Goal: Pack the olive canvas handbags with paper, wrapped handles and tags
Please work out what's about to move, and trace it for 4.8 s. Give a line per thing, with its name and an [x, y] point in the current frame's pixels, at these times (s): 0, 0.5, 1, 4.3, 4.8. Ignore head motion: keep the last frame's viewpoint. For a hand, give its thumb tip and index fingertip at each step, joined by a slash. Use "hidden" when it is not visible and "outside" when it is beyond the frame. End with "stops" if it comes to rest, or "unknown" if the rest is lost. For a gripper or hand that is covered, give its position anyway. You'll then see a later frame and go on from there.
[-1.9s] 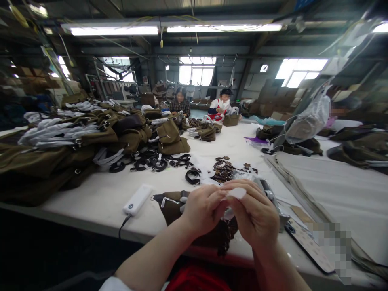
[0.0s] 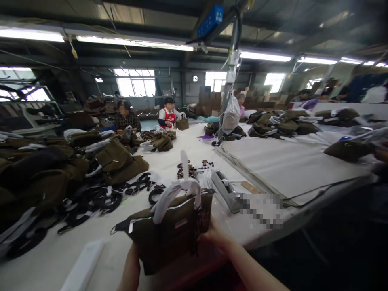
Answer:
olive canvas handbag with wrapped handles and charm: [173, 230] [184, 242] [182, 242] hidden [160, 254]
left hand: [147, 241]/[147, 225] [158, 255]/[154, 224] [152, 224]/[151, 218] [134, 220]/[112, 209] [121, 266]/[121, 245]
right hand: [197, 239]/[197, 209] [214, 210]/[207, 207] [206, 201]/[205, 200] unknown

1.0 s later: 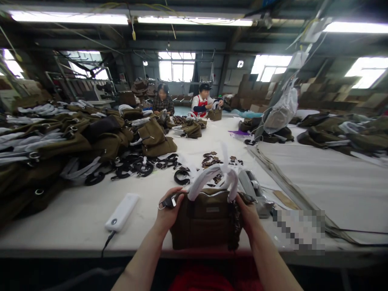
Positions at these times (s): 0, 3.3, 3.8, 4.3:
olive canvas handbag with wrapped handles and charm: [205, 221] hidden [184, 220] [185, 215]
left hand: [183, 195]/[181, 190] [168, 187]/[153, 173] [156, 216]/[156, 202] [138, 204]/[153, 201]

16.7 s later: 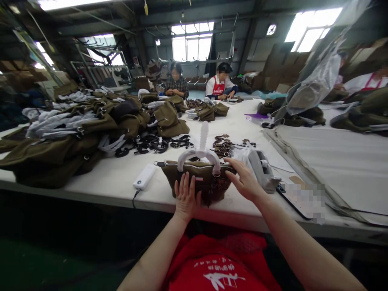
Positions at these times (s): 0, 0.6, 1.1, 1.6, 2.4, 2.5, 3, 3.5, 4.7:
white tissue paper sheet: hidden hidden hidden hidden [206, 155] [206, 155] [240, 114] [207, 220] [216, 208]
left hand: [198, 192]/[194, 179] [212, 193]/[211, 184] [184, 186]/[181, 179] [167, 184]/[165, 181] [168, 183]/[170, 180] [167, 183]/[170, 181] [166, 184]/[166, 180] [190, 196]/[197, 193] [214, 184]/[216, 183]
right hand: [227, 171]/[225, 164] [226, 181]/[226, 181] [239, 189]/[235, 191] [241, 175]/[239, 175] [194, 143]/[196, 142] [197, 141]/[199, 141] [244, 131]/[243, 129] [228, 225]/[214, 222] [225, 185]/[225, 185]

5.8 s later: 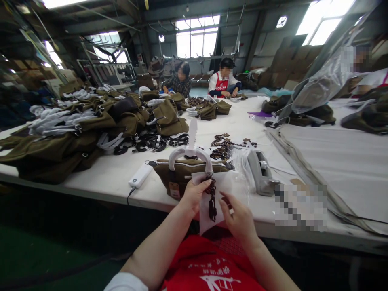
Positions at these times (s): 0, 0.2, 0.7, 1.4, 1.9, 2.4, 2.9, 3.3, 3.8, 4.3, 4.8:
white tissue paper sheet: [213, 205] [214, 203] [214, 208] [212, 207] [215, 204] [213, 214] [216, 209] [209, 207] [209, 208] [213, 204] [213, 205]
left hand: [213, 182]/[211, 178] [212, 182]/[211, 178] [214, 181]/[212, 176] [215, 181]/[214, 176] [215, 181]/[213, 176] [215, 183]/[213, 178] [213, 182]/[212, 177] [213, 181]/[212, 177] [207, 174]/[209, 175] [210, 175]/[210, 174] [212, 173]/[211, 173]
right hand: [223, 199]/[223, 189] [229, 188]/[231, 181] [215, 194]/[215, 179] [218, 191]/[214, 176] [233, 184]/[236, 174] [215, 188]/[212, 188] [221, 181]/[230, 173] [215, 184]/[215, 178] [214, 187]/[212, 178] [210, 187]/[216, 175] [214, 189]/[213, 174]

